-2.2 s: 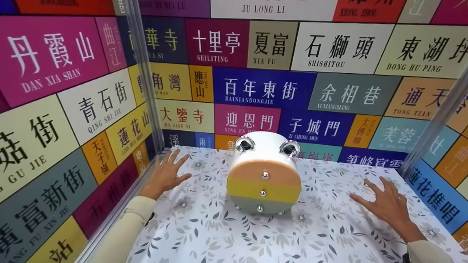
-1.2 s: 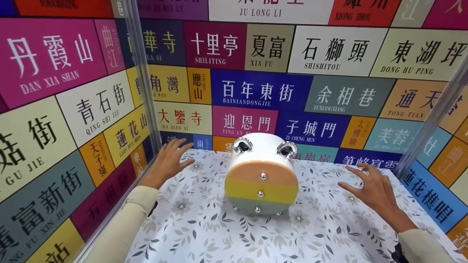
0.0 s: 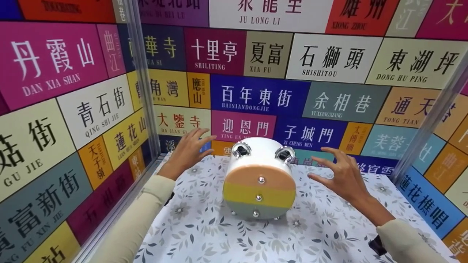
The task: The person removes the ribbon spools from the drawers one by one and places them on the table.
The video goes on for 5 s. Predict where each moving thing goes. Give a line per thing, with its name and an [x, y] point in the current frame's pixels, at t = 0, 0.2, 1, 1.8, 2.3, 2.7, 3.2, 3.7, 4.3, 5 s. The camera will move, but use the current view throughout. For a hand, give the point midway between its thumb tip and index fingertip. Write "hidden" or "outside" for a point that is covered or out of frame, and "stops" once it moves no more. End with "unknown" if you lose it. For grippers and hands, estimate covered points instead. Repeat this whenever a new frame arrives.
left hand: [220, 140] [224, 139] [238, 138] [246, 139] [247, 141] stops
right hand: [314, 164] [308, 165] [286, 168] [275, 172] [267, 176] [263, 176] [263, 177] [262, 177] [262, 180] [262, 186]

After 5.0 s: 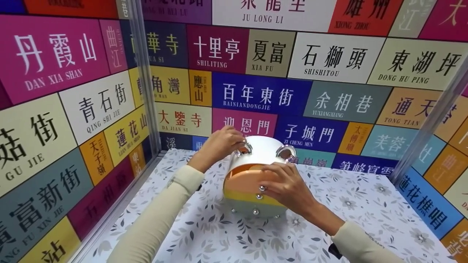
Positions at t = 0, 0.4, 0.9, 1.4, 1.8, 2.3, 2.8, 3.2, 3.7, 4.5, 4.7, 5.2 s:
orange drawer with silver knob: [257, 183] [257, 187] [259, 190] [259, 195] [259, 196] [263, 194] stops
white spool of red ribbon: hidden [262, 185] [262, 185] [262, 185] [262, 185] [262, 185] [262, 185] [261, 189] [262, 185] [279, 173] [291, 166] [323, 169]
right hand: [263, 184] [265, 190] [265, 199] [266, 206] [267, 206] [272, 179] [268, 177] [275, 185] [268, 182] [283, 170] [293, 163] [326, 166]

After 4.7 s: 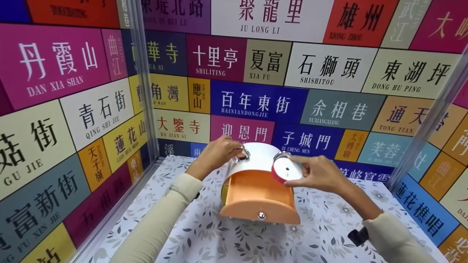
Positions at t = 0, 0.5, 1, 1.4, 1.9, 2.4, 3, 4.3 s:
white spool of red ribbon: [287, 171] [319, 175] [334, 192] [335, 213] [335, 223] [337, 226] stops
right hand: [290, 169] [322, 172] [337, 189] [339, 209] [339, 218] [340, 221] [342, 205] [309, 181]

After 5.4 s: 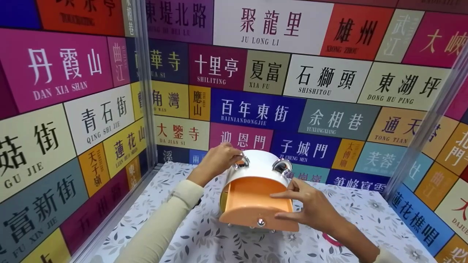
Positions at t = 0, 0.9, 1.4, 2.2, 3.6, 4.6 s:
orange drawer with silver knob: [260, 207] [258, 207] [257, 206] [256, 199] [255, 188] [255, 185]
right hand: [277, 204] [266, 218] [263, 222] [263, 208] [262, 188] [262, 184]

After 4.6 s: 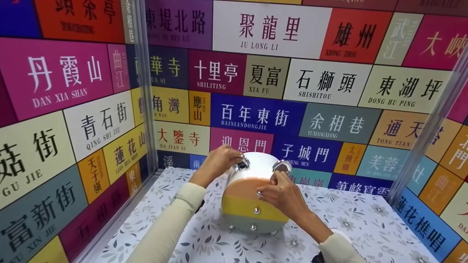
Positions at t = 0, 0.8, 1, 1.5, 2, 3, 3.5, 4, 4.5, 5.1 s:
yellow drawer with silver knob: [256, 210] [256, 210] [256, 210] [256, 210] [256, 209] [255, 213] [257, 217] [258, 222] stops
right hand: [263, 190] [262, 201] [262, 205] [261, 210] [261, 208] [261, 215] [263, 224] [263, 231] [261, 236] [261, 225]

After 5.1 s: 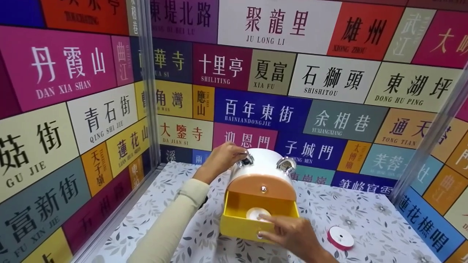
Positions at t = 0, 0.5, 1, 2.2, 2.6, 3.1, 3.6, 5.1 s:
white spool of pale yellow ribbon: [258, 216] [258, 216] [257, 215] [256, 215] [260, 213] [266, 213] [271, 212] [324, 210]
right hand: [264, 221] [266, 207] [264, 211] [264, 210] [264, 210] [274, 212] [281, 214] [327, 206]

